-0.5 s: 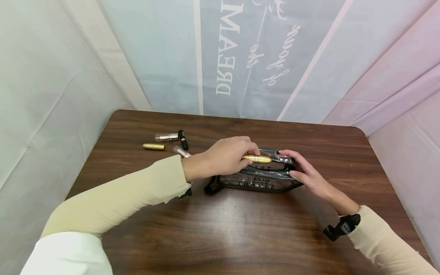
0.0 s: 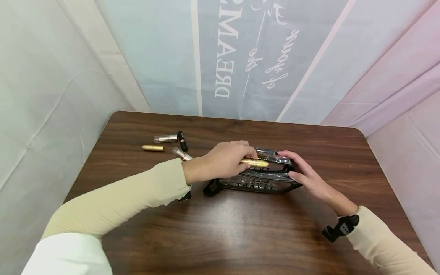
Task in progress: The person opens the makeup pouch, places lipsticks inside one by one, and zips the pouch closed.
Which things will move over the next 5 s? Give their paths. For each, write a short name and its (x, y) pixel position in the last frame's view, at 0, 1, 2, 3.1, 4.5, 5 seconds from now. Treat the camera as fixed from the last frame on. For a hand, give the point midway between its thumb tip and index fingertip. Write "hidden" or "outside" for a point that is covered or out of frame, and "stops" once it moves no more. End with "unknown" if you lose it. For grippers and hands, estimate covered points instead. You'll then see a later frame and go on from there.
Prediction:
gold bullet-shaped lipstick: (255, 163) (249, 185) stops
left hand: (257, 165) (257, 165) (231, 151) (179, 147) (152, 151) (152, 151)

